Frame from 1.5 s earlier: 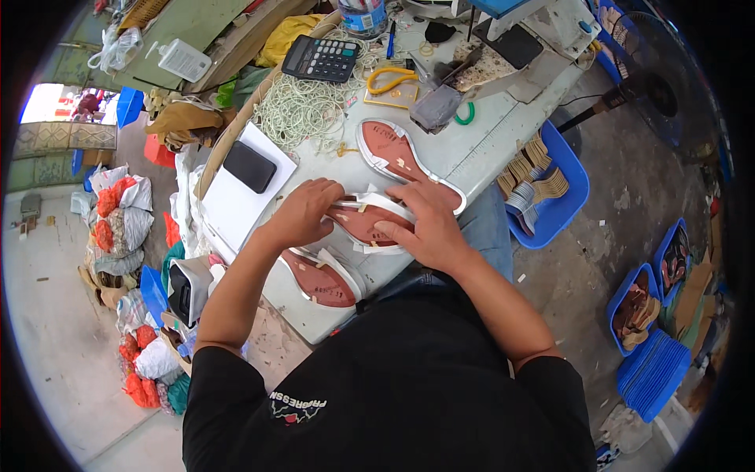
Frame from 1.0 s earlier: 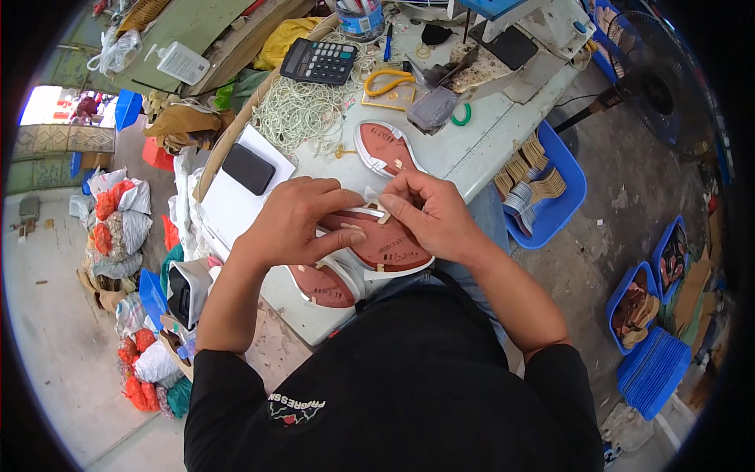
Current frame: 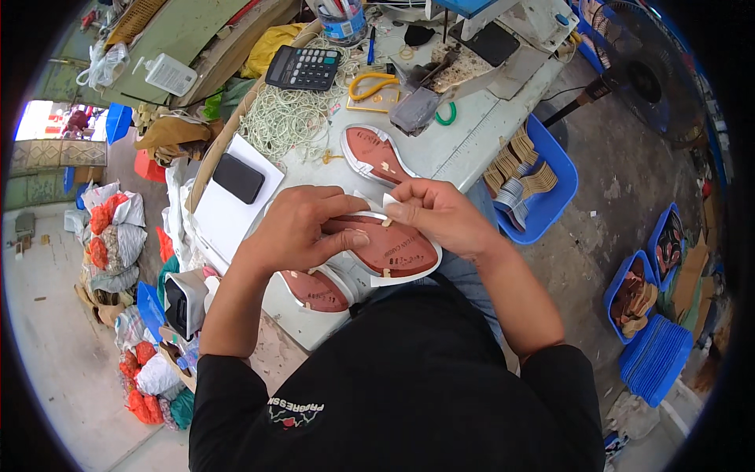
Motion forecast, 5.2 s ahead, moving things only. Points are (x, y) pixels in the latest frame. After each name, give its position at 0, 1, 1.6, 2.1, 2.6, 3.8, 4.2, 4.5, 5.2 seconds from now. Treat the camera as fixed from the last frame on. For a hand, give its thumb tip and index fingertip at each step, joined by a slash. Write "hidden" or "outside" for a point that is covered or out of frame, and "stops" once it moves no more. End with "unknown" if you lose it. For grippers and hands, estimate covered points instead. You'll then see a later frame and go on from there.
red-brown insole with silver-white trim: (377, 243) (368, 215) (373, 194) (382, 201) (415, 144) (374, 136) (416, 154) (412, 142) (411, 221)
left hand: (361, 241)/(363, 211) (366, 230)/(372, 212) (374, 232)/(371, 200) (368, 215)/(375, 196) (380, 134)/(365, 127) (344, 140)/(348, 137) (398, 162)/(401, 150) (405, 131)/(406, 127) (394, 245)/(395, 214)
right hand: (390, 207)/(387, 207) (403, 189)/(395, 183) (415, 222)/(425, 239) (414, 205)/(411, 208) (447, 151)/(436, 160) (403, 98)/(434, 124) (419, 124)/(432, 142) (425, 157)/(429, 192) (391, 248)/(391, 207)

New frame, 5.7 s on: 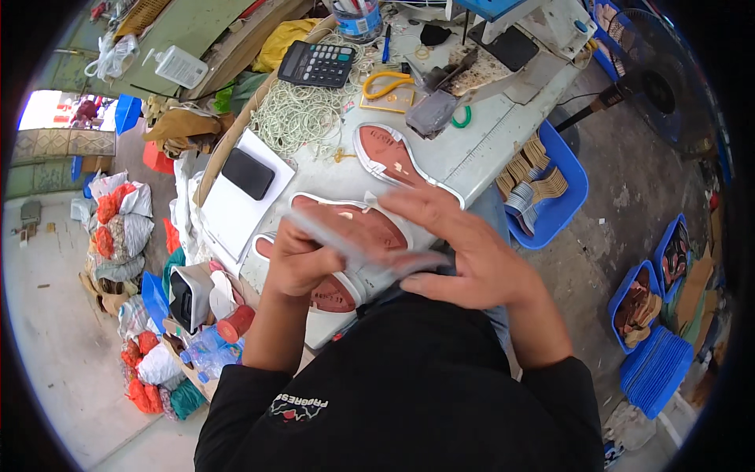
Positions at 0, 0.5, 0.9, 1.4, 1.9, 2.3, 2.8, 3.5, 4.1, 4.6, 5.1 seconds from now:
red-brown insole with silver-white trim: (363, 245) (369, 212) (387, 205) (389, 170) (369, 167) stops
red-brown insole with silver-white trim: (363, 219) (363, 219) (363, 219) (353, 234) (326, 240) (341, 255) (366, 261) (381, 226) (399, 212) (406, 215) (438, 125)
left hand: (353, 261)/(369, 232) (315, 200)/(344, 162) (327, 200)/(334, 177) (333, 230)/(343, 207) (330, 229)/(337, 212) (344, 244)/(336, 213) (361, 257)/(367, 216) (379, 241)/(388, 215) (389, 249)/(377, 216) (390, 232)/(399, 208) (397, 113)/(391, 104)
right hand: (411, 275)/(390, 220) (443, 245)/(420, 203) (427, 234)/(423, 210) (418, 209)/(424, 164) (377, 239)/(384, 195) (382, 225)/(375, 207) (390, 207)/(394, 211) (405, 202)/(397, 194) (420, 246)/(431, 242) (425, 217)/(419, 218) (467, 139)/(452, 138)

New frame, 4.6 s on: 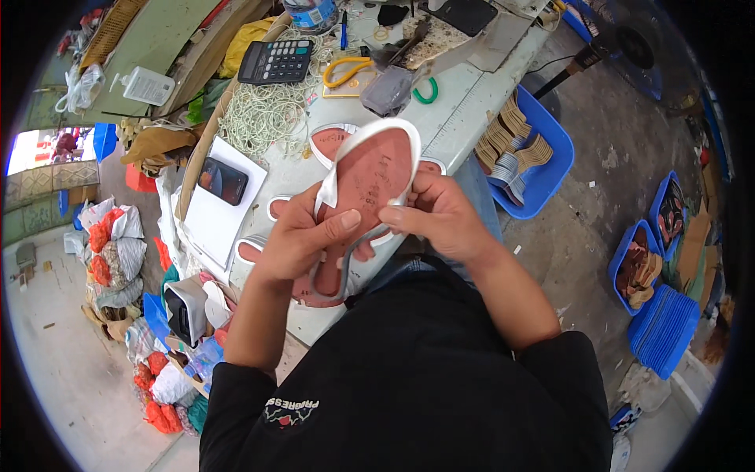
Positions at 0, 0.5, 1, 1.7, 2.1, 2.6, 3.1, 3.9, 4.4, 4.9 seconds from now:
red-brown insole with silver-white trim: (360, 201) (391, 104) (343, 94) (377, 141) (380, 122) (349, 203) (343, 210) (340, 160) stops
red-brown insole with silver-white trim: (281, 209) (281, 209) (281, 209) (281, 209) (281, 209) (281, 209) (281, 209) (332, 224) (350, 244) (357, 236)
left hand: (360, 220)/(369, 194) (356, 96)/(350, 89) (312, 84)/(313, 86) (367, 146)/(370, 139) (378, 108)/(381, 107) (359, 223)/(360, 194) (342, 224)/(343, 200) (304, 235)/(312, 201) (337, 245)/(341, 208) (352, 235)/(342, 204)
right hand: (395, 200)/(389, 201) (432, 113)/(416, 114) (377, 85)/(408, 104) (390, 80)/(416, 104) (407, 135)/(409, 170) (362, 227)/(355, 173) (352, 256)/(345, 186) (368, 217)/(368, 179) (363, 202)/(365, 205) (368, 226)/(369, 200)

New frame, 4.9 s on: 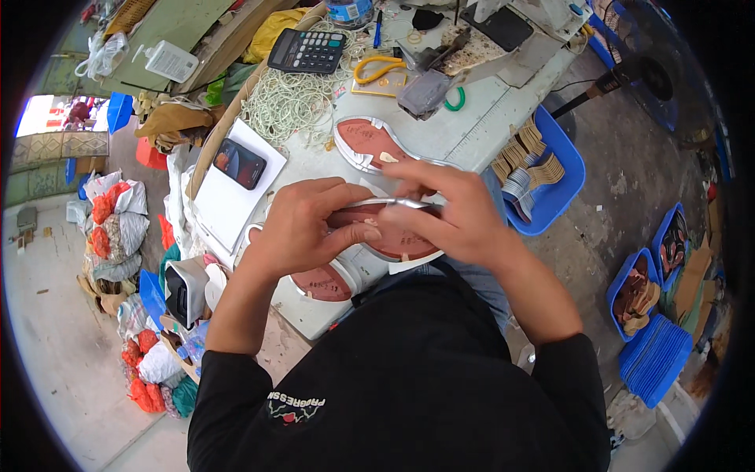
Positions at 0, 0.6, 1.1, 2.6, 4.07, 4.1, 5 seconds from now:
red-brown insole with silver-white trim: (380, 230) (361, 184) (371, 158) (362, 102) (396, 198) (397, 200) (381, 149)
left hand: (371, 229)/(364, 198) (359, 204)/(366, 184) (374, 195)/(371, 166) (336, 96)/(337, 98) (390, 227)/(393, 193) (390, 227)/(394, 194) (350, 219)/(343, 173)
right hand: (390, 221)/(392, 196) (401, 205)/(405, 219) (401, 211)/(416, 212) (409, 82)/(443, 110) (388, 216)/(389, 176) (387, 221)/(388, 181) (418, 199)/(401, 156)

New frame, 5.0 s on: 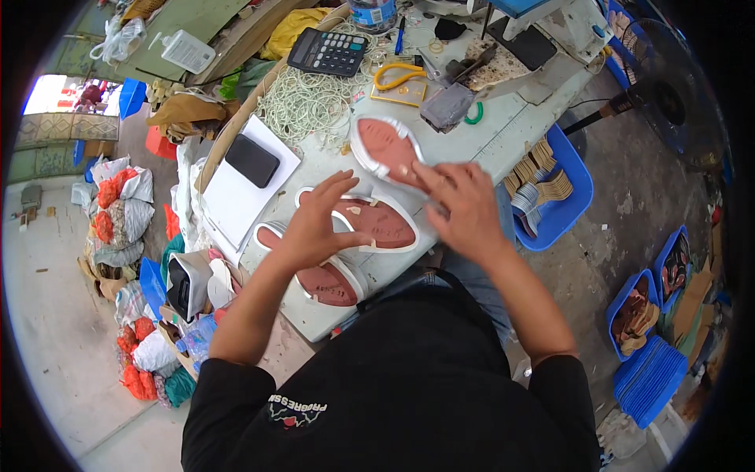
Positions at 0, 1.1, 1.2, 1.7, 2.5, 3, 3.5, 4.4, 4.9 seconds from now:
red-brown insole with silver-white trim: (366, 219) (383, 232) (384, 230) (388, 208) (392, 211) (388, 190) (386, 195) (429, 112) (389, 109)
left hand: (361, 227)/(357, 180) (386, 243)/(383, 210) (387, 240)/(382, 207) (392, 230)/(401, 215) (386, 238)/(405, 217) (394, 236)/(391, 212) (392, 218)/(401, 203) (406, 91)/(404, 85) (360, 99)/(361, 101)
right hand: (431, 211)/(417, 168) (405, 244)/(405, 226) (405, 248)/(402, 223) (420, 189)/(418, 188) (449, 195)/(426, 201) (431, 233)/(447, 248) (426, 223)/(433, 220) (472, 126)/(462, 130) (433, 93)/(464, 122)

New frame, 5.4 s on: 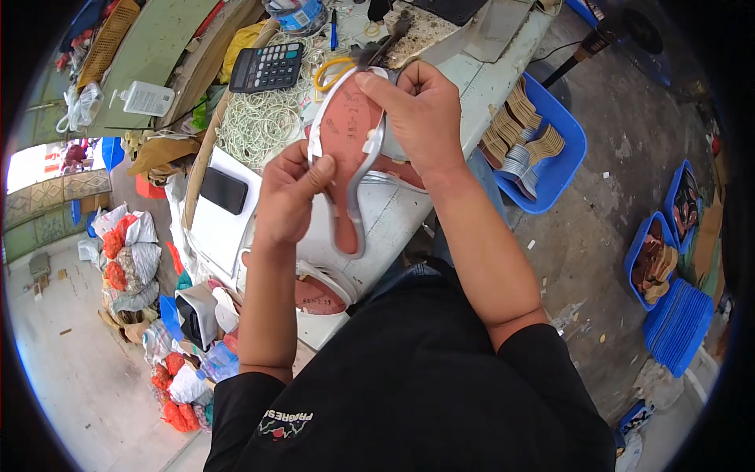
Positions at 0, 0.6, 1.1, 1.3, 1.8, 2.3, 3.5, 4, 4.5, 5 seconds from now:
red-brown insole with silver-white trim: (344, 151) (349, 136) (254, 292) (240, 337) (262, 305) (299, 265) (321, 183) (318, 196) stops
red-brown insole with silver-white trim: (313, 293) (313, 293) (313, 293) (313, 293) (313, 293) (313, 293) (330, 255) (317, 266) (332, 274) (320, 261)
stack of silver-edged insoles: (389, 181) (389, 181) (389, 181) (389, 181) (389, 181) (389, 181) (343, 150) (363, 152) stops
left hand: (330, 158)/(333, 152) (360, 112)/(362, 110) (353, 250)/(349, 222) (354, 262)/(347, 230) (353, 271)/(355, 254) (349, 251)/(359, 229) (314, 260)/(309, 235) (299, 271)/(295, 248) (329, 271)/(319, 234) (342, 261)/(327, 226)
right hand: (366, 79)/(402, 105) (393, 137)/(398, 171) (341, 255)/(332, 213) (343, 280)/(325, 250) (354, 261)/(334, 254) (354, 237)/(349, 201) (375, 192)/(364, 123) (342, 260)/(341, 219) (342, 226)/(344, 227) (353, 261)/(347, 240)

